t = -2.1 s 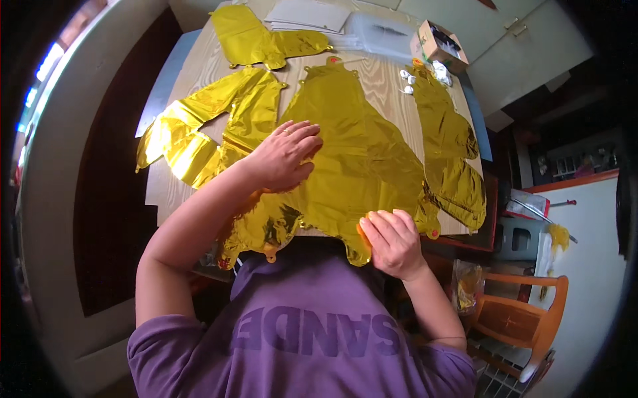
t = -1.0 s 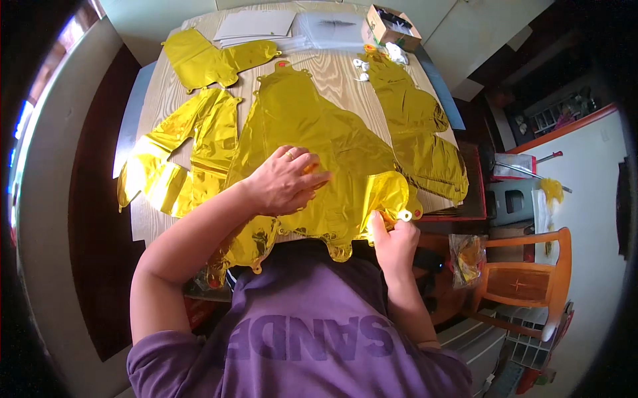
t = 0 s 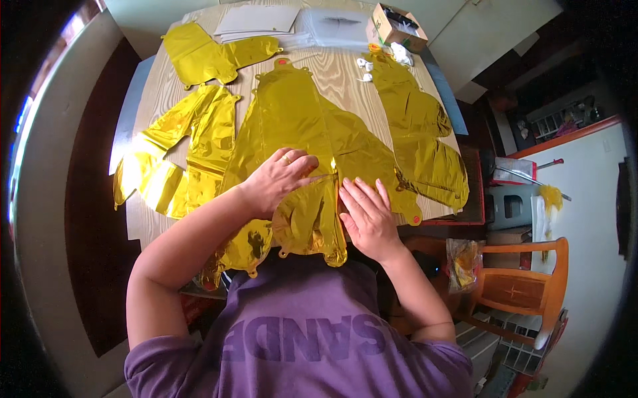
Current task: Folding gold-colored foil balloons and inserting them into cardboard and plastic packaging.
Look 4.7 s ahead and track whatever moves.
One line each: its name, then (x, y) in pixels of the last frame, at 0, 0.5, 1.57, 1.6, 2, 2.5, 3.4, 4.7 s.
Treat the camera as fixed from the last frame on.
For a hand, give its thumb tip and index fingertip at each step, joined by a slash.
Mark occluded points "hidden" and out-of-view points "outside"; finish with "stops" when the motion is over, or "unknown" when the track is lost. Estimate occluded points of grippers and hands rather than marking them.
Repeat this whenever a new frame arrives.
left hand: (293, 213)/(324, 174) (281, 206)/(328, 172) (317, 202)/(337, 181) (317, 202)/(337, 181) (304, 168)/(314, 141) (299, 169)/(308, 140) (299, 169)/(306, 143) (311, 186)/(314, 139)
right hand: (343, 216)/(343, 190) (337, 223)/(334, 193) (349, 241)/(339, 224) (348, 242)/(339, 226) (349, 246)/(339, 221) (352, 125)/(364, 124) (328, 143)/(323, 119) (329, 142)/(326, 112)

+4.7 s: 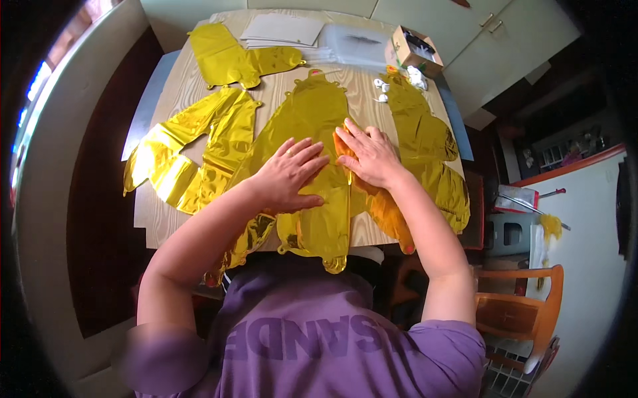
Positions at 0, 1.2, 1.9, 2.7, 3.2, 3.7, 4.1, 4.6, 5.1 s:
left hand: (321, 197)/(328, 153) (325, 199)/(325, 156) (298, 199)/(321, 158) (286, 173)/(293, 148) (344, 165)/(355, 149) (341, 141)/(349, 122) (260, 200)/(238, 151) (260, 207)/(237, 162) (255, 207)/(238, 165)
right hand: (341, 157)/(341, 128) (402, 225)/(409, 229) (344, 185)/(350, 158) (342, 188)/(345, 157) (340, 191)/(343, 158) (343, 215)/(346, 178) (354, 173)/(357, 154) (366, 165)/(371, 164) (378, 192)/(365, 173)

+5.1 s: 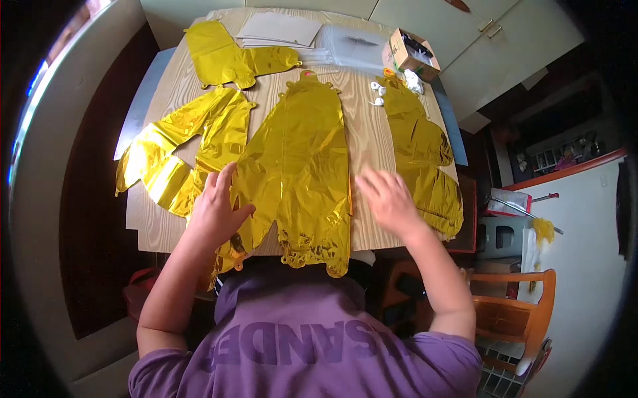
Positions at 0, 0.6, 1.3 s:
left hand: (248, 210)/(231, 166) (249, 198)/(248, 147) (291, 195)/(300, 171)
right hand: (372, 196)/(359, 177) (330, 201)/(332, 172) (347, 174)/(342, 160)

